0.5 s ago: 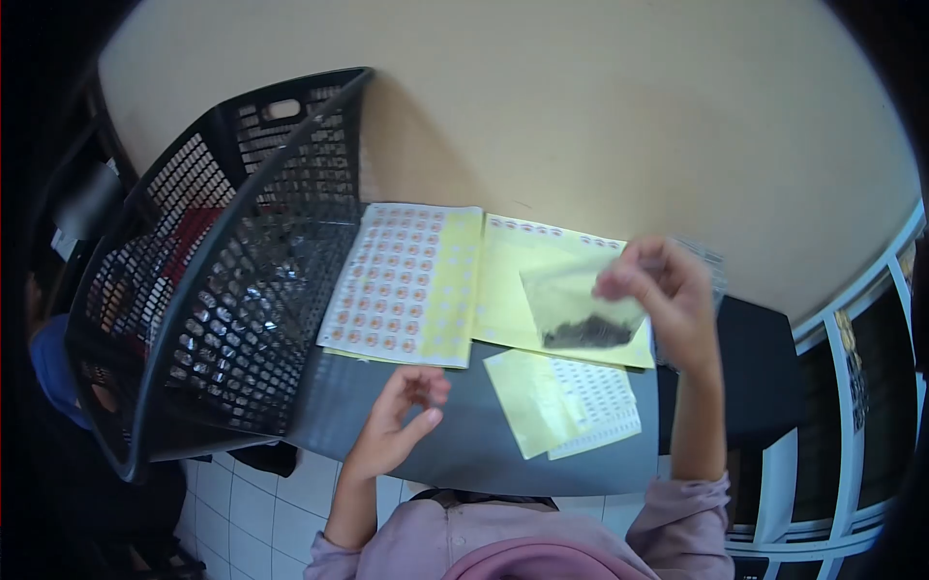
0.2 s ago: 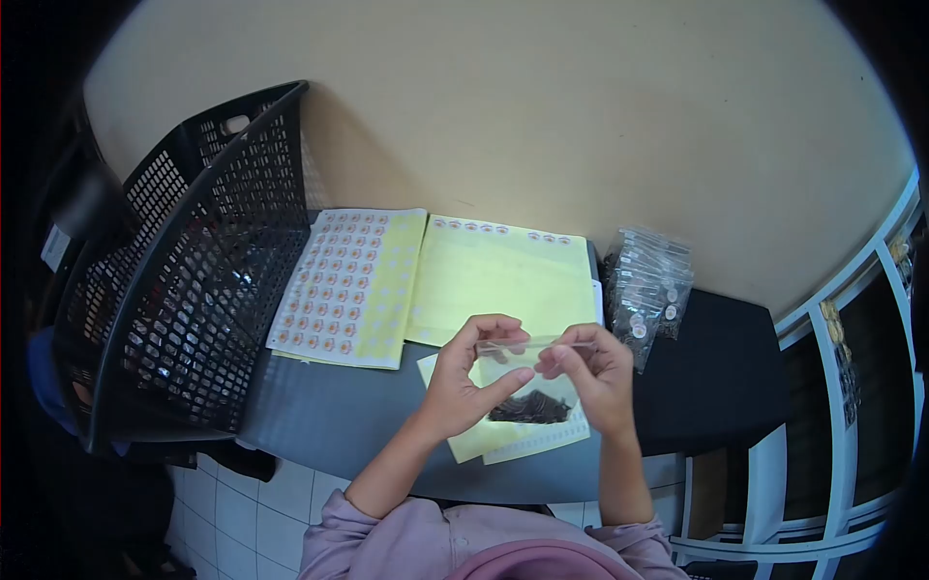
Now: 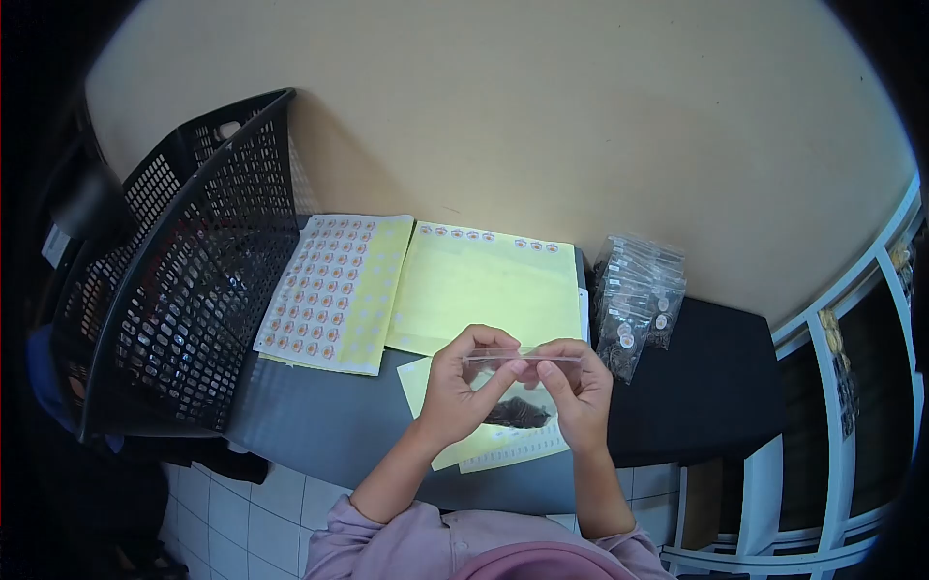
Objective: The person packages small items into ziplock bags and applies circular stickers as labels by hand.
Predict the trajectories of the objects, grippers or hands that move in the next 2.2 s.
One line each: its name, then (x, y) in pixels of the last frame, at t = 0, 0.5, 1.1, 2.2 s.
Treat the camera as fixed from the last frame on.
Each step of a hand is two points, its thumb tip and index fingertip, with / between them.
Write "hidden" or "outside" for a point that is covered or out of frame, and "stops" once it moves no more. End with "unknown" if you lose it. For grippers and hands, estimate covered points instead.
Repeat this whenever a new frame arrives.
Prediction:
clear ziplock bag of dark pieces: (518, 394) (485, 362) (461, 359) (479, 357)
left hand: (522, 370)/(512, 346) (492, 347)/(476, 289) (473, 348)/(459, 279) (488, 342)/(471, 277)
right hand: (542, 365)/(541, 357) (502, 347)/(509, 336) (479, 351)/(487, 342) (519, 347)/(512, 341)

